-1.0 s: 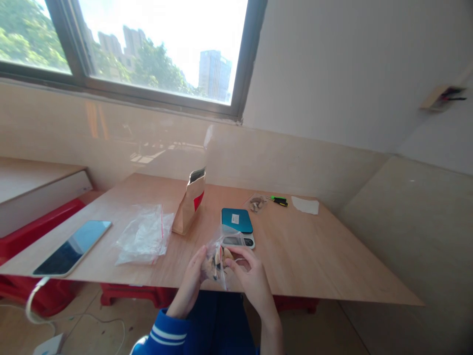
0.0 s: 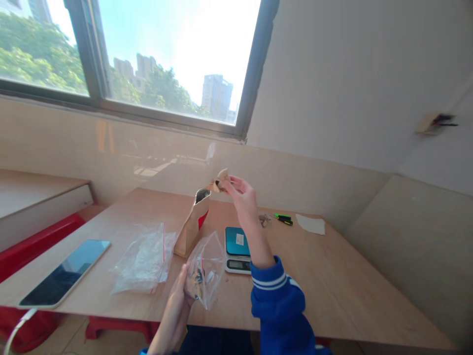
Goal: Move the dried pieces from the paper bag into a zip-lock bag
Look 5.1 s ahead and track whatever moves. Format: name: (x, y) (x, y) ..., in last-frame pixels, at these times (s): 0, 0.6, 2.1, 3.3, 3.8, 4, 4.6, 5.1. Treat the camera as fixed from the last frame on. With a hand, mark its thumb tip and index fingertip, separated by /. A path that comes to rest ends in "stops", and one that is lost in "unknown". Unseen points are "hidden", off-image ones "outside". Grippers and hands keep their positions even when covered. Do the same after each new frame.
clear zip-lock bag with red seal: (205, 270) (203, 273) (202, 264) hidden (196, 256) (200, 252) (175, 251) (155, 250)
bunch of tan dried slices: (220, 181) (206, 186) hidden hidden hidden hidden hidden hidden
pale dried slice with dark edge: hidden hidden hidden hidden (180, 265) (186, 263) (214, 233) hidden
right hand: (224, 182)/(226, 179) (210, 181)/(215, 182) (217, 248)/(206, 252) (203, 198)/(202, 193) (220, 233)/(211, 235) (224, 243)/(219, 241) (219, 229)/(218, 220) (214, 197)/(208, 191)

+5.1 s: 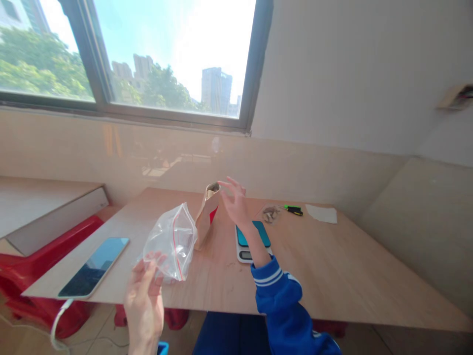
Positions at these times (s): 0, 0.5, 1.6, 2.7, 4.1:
clear zip-lock bag with red seal: (171, 244) (211, 248) (162, 254) hidden hidden
clear zip-lock bag with dried pieces: (271, 214) (271, 214) (272, 217) (243, 252) (249, 284)
left hand: (156, 260)/(153, 258) (191, 262)/(182, 247) (175, 244)/(174, 241) (249, 280)/(242, 267) (237, 276)/(231, 298)
right hand: (224, 191)/(217, 185) (223, 220)/(220, 215) (278, 224)/(274, 224) (245, 261)/(243, 263) (242, 272)/(247, 281)

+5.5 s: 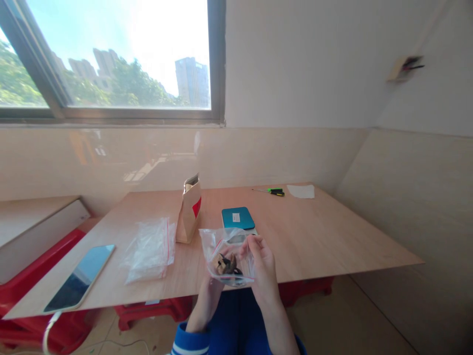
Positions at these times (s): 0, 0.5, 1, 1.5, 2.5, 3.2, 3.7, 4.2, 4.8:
clear zip-lock bag with dried pieces: (228, 255) (212, 251) (183, 249) (174, 248) (166, 251) (166, 250) (171, 245) (180, 237) (180, 238)
bunch of brown dried pieces: hidden (226, 259) (205, 172) (184, 180) (188, 183) hidden hidden hidden hidden
left hand: (213, 255)/(229, 249) (209, 253)/(211, 251) (168, 253)/(181, 247) (156, 253)/(173, 248) (154, 254)/(164, 250) (155, 253)/(166, 248) (157, 261)/(165, 244) (181, 253)/(174, 239) (179, 249)/(175, 237)
right hand: (250, 235)/(250, 244) (221, 253)/(220, 244) (214, 177)/(209, 170) (193, 183)/(182, 179) (189, 181)/(183, 182) (187, 180)/(192, 189) (178, 205)/(169, 211) unknown

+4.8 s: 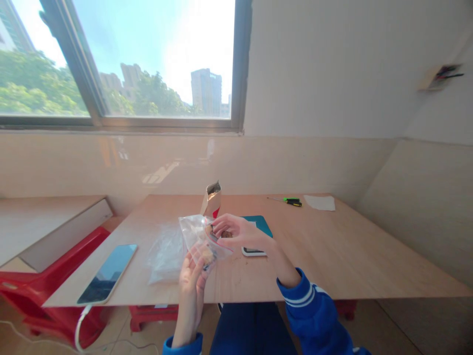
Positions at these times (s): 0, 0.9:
bunch of brown dried pieces: (218, 232) (217, 184)
right hand: (218, 245)/(211, 228) (217, 187)/(211, 188)

